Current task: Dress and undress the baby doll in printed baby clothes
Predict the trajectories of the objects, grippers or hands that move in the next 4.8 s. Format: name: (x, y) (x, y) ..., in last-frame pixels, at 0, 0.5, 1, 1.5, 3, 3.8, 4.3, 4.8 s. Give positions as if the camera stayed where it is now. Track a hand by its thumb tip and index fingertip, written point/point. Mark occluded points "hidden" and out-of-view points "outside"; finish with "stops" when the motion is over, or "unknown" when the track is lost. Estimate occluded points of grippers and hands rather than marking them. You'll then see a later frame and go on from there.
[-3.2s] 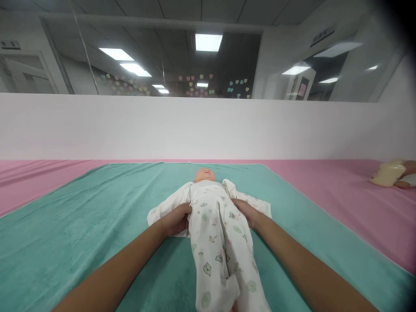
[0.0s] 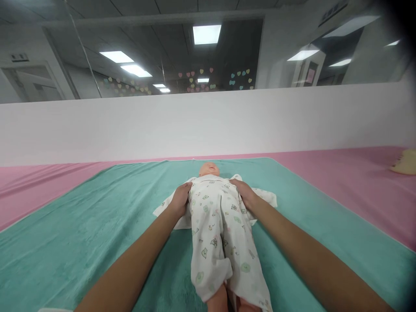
printed white baby pants: (220, 234) (221, 233) (220, 234) (221, 234) (220, 227) (221, 227) (223, 241) (219, 253)
left hand: (194, 183)/(197, 186) (192, 182)/(194, 182) (190, 182)/(192, 183) (195, 189)/(195, 188) (201, 198)/(201, 196) outside/(212, 297) outside/(208, 297) outside
right hand: (229, 183)/(228, 187) (231, 182)/(230, 183) (232, 180)/(236, 184) (228, 184)/(231, 185) (230, 194)/(231, 194) (230, 277)/(227, 279) outside outside

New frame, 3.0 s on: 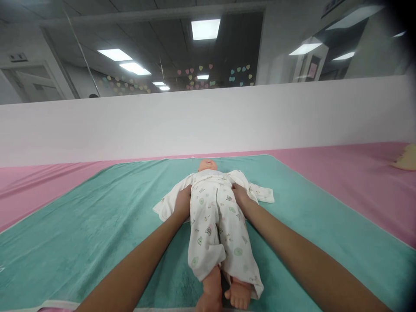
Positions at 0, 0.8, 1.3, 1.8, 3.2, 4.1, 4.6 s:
printed white baby pants: (217, 224) (216, 223) (217, 236) (214, 248) (222, 249) (225, 259) (219, 251)
left hand: (199, 195)/(198, 193) (205, 304)/(206, 290) (190, 309)/(202, 290) outside (237, 304)/(247, 286) (242, 270)/(248, 244) (179, 207)/(179, 199)
right hand: (228, 191)/(229, 191) (224, 271)/(221, 272) outside outside outside outside (264, 247)/(252, 235)

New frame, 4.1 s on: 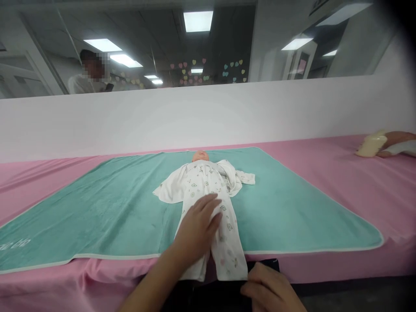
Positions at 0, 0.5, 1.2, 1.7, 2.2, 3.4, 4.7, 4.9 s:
baby doll: (203, 182) (203, 182) (203, 176) (201, 173) (204, 176) (204, 181) stops
printed white baby pants: (208, 213) (206, 212) (209, 206) (206, 200) (209, 204) (208, 217) stops
left hand: (218, 215)/(224, 202) (175, 187)/(175, 182) (198, 197)/(204, 191) unknown
right hand: (250, 292)/(242, 294) (237, 206)/(229, 201) (217, 199)/(212, 189) (219, 198)/(212, 191) (225, 194)/(221, 199) (234, 174)/(237, 176) (212, 162)/(213, 166) (208, 166)/(209, 170)

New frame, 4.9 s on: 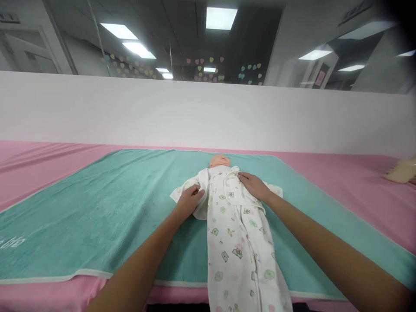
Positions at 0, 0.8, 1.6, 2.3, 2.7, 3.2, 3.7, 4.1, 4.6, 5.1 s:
printed white baby shirt: (223, 187) (233, 189) (259, 186) (242, 187) (239, 187) (232, 191) stops
right hand: (239, 174)/(236, 178) (233, 205)/(226, 189) (269, 178)/(261, 177) (250, 214)/(255, 206) (257, 212)/(265, 213) (234, 168)/(233, 170) (229, 163)/(227, 168) (230, 160)/(230, 166) (230, 163)/(230, 168) (229, 167)/(227, 166)

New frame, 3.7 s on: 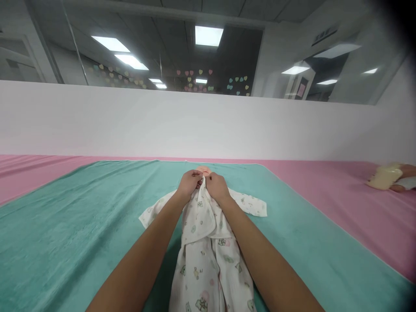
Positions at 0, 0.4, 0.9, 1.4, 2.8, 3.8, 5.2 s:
left hand: (204, 175)/(204, 177) (206, 179)/(208, 179) (207, 179)/(206, 182) (207, 183)/(202, 186) (208, 180)/(207, 180) stops

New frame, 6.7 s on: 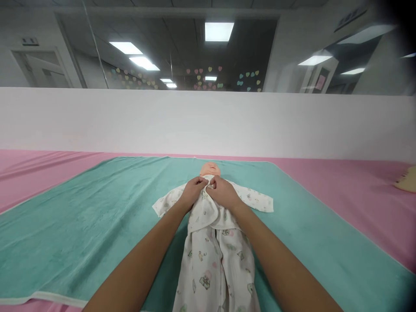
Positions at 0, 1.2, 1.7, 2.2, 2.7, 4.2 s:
left hand: (208, 182)/(208, 185) (209, 182)/(209, 187) (207, 182)/(208, 186) (207, 185)/(208, 187) (207, 185)/(208, 185) (211, 189)/(210, 194)

